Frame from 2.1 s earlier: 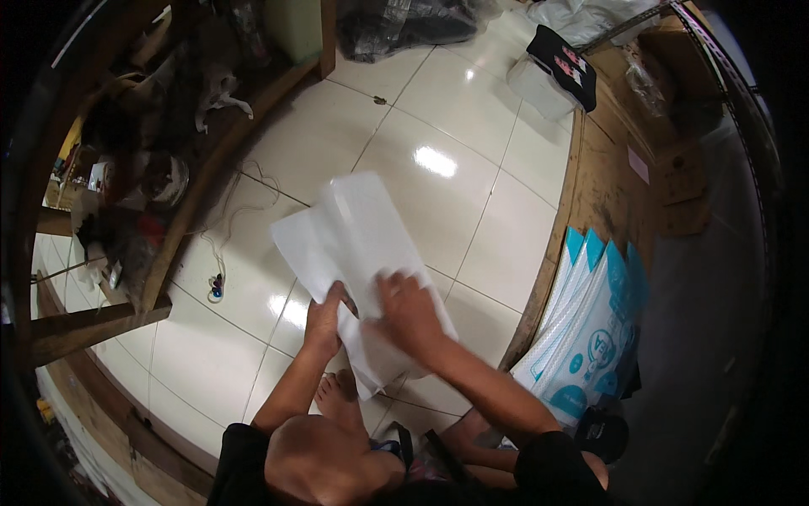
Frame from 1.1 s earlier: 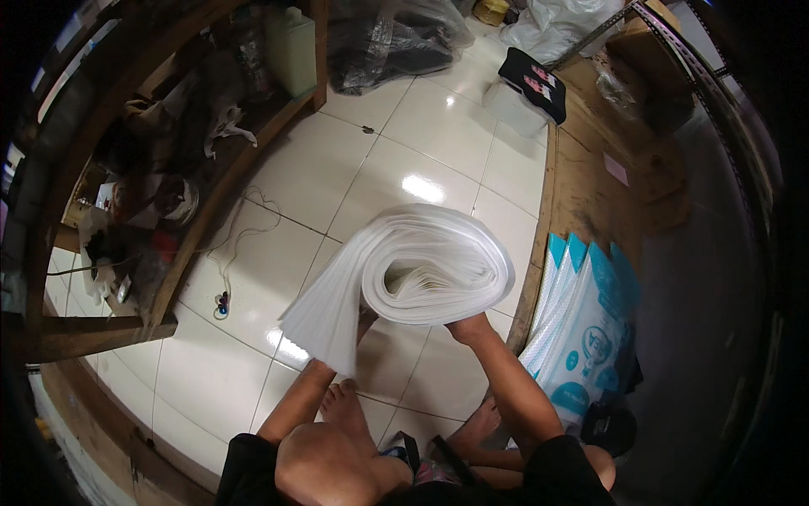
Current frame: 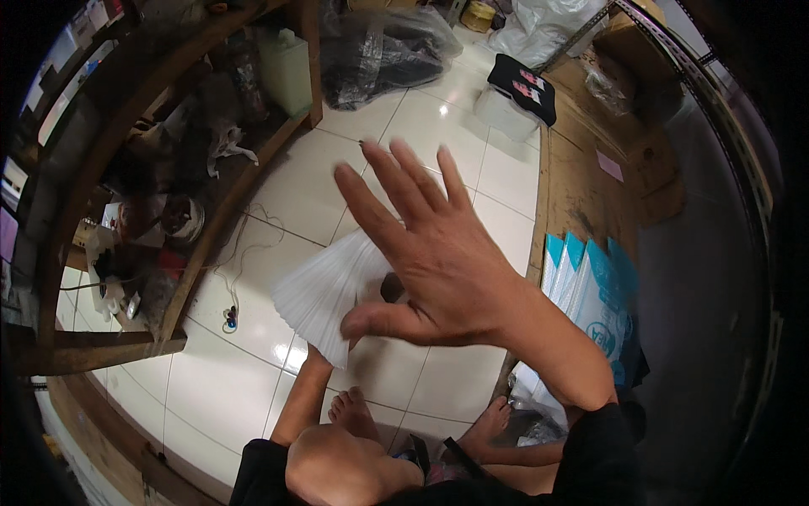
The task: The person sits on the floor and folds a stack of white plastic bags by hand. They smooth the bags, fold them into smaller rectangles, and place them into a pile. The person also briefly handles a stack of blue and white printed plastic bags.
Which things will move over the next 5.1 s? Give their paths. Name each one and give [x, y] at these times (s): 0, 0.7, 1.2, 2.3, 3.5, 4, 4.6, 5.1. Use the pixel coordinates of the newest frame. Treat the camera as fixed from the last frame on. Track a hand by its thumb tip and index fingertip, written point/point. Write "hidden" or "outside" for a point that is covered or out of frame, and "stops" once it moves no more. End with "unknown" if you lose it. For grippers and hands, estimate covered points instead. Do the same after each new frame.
stack of white plastic bags: [354, 285] [371, 276] [444, 251] [396, 279] [391, 270] [379, 289] [400, 291] [405, 291]
left hand: [374, 314]/[356, 284] [379, 313]/[362, 287] [373, 315]/[358, 293] [356, 310]/[346, 297] [334, 259]/[328, 271] [316, 274]/[317, 280] stops
right hand: [338, 326]/[344, 177] [377, 306]/[379, 173] unknown

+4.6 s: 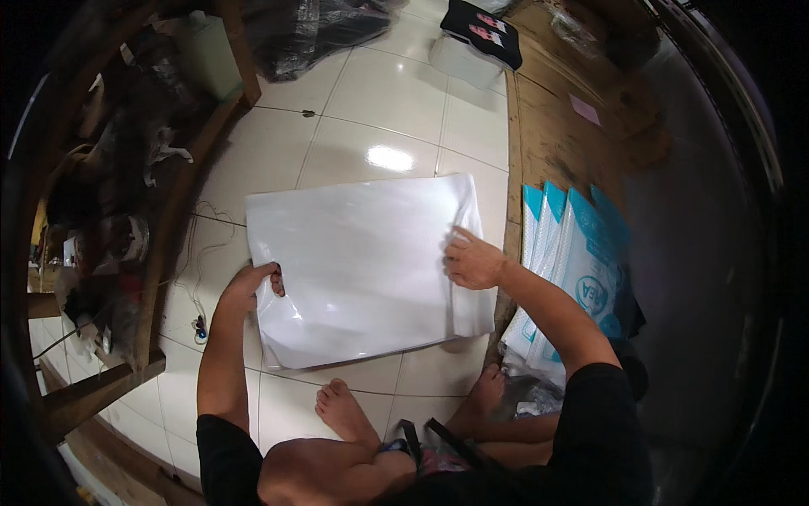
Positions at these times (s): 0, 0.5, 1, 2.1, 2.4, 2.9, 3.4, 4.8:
left hand: [276, 266]/[279, 273] [278, 264]/[282, 268] [281, 274]/[255, 261] [276, 279]/[262, 271] [278, 279]/[263, 273] [369, 358]/[363, 376] [413, 337]/[414, 337] [378, 338]/[380, 338]
right hand: [452, 277]/[454, 268] [475, 245]/[479, 247] [474, 247]/[482, 248] [469, 248]/[480, 246] [468, 251]/[480, 244] [433, 176]/[432, 154] [399, 185]/[392, 181] [362, 191]/[360, 179]

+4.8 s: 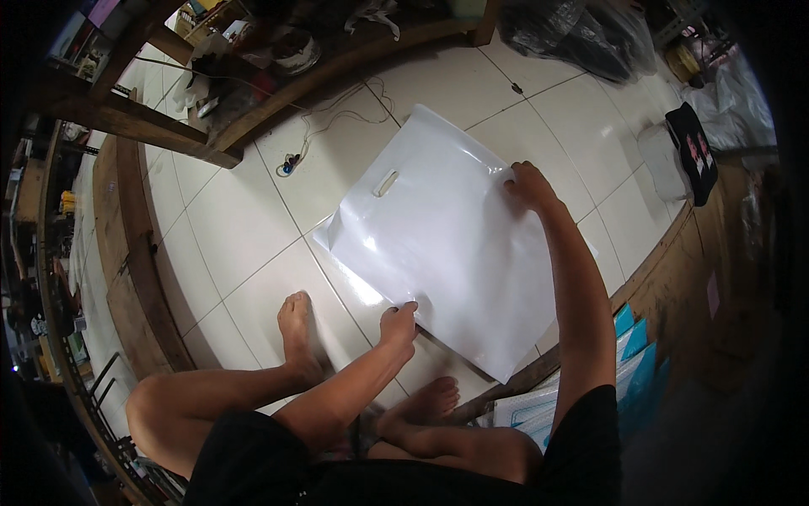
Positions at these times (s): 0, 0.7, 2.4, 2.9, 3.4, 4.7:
stack of white plastic bags: [442, 243] [472, 244] [463, 252] [463, 250] stops
left hand: [412, 301]/[413, 304] [370, 210]/[360, 197] [373, 179]/[362, 162] [375, 179]/[364, 163] [375, 179]/[366, 164] [524, 310]/[534, 273]
right hand: [508, 183]/[514, 172] [587, 251]/[603, 248] [526, 319]/[538, 324] [529, 317]/[540, 323] [523, 308]/[556, 300] [504, 302]/[536, 282]

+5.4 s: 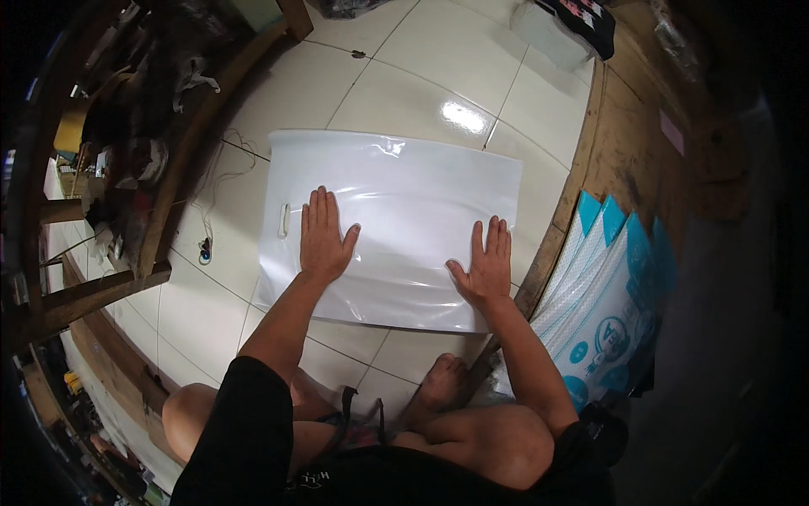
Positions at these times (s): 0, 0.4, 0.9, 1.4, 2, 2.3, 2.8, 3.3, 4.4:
left hand: [354, 227]/[329, 193] [360, 227]/[332, 193] [358, 227]/[330, 193] [459, 302]/[449, 264] [329, 269]/[302, 240] [316, 264]/[293, 238] [385, 285]/[379, 262] [329, 277]/[298, 245] [466, 199]/[459, 182]
right hand: [453, 262]/[482, 224] [438, 297]/[465, 261] [431, 307]/[457, 267] [444, 300]/[457, 264] [435, 305]/[459, 266] [437, 302]/[459, 264] [438, 303]/[460, 265] [438, 304]/[460, 265] [458, 201]/[468, 161]

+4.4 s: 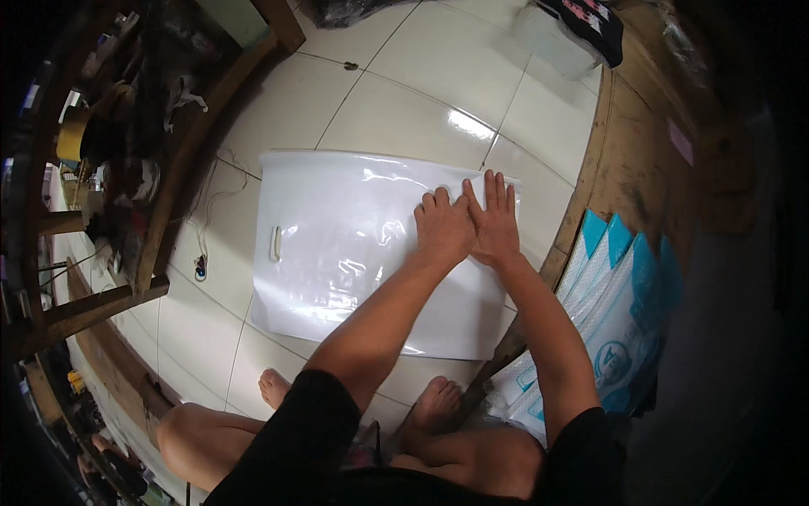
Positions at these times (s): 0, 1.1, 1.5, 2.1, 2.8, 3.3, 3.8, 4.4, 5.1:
left hand: [467, 220]/[459, 200] [417, 229]/[412, 202] [302, 217]/[287, 196] [374, 330]/[378, 330] [378, 324]/[377, 327] [380, 322]/[374, 331] [377, 320]/[371, 328] [377, 322]/[372, 326] [369, 316]/[369, 314]
right hand: [458, 220]/[470, 178] [453, 227]/[471, 182] [450, 223]/[468, 179] [401, 167]/[402, 157] [401, 168]/[403, 151] [401, 170]/[404, 149] [402, 171]/[402, 153] [404, 169]/[401, 154] [396, 176]/[399, 155]

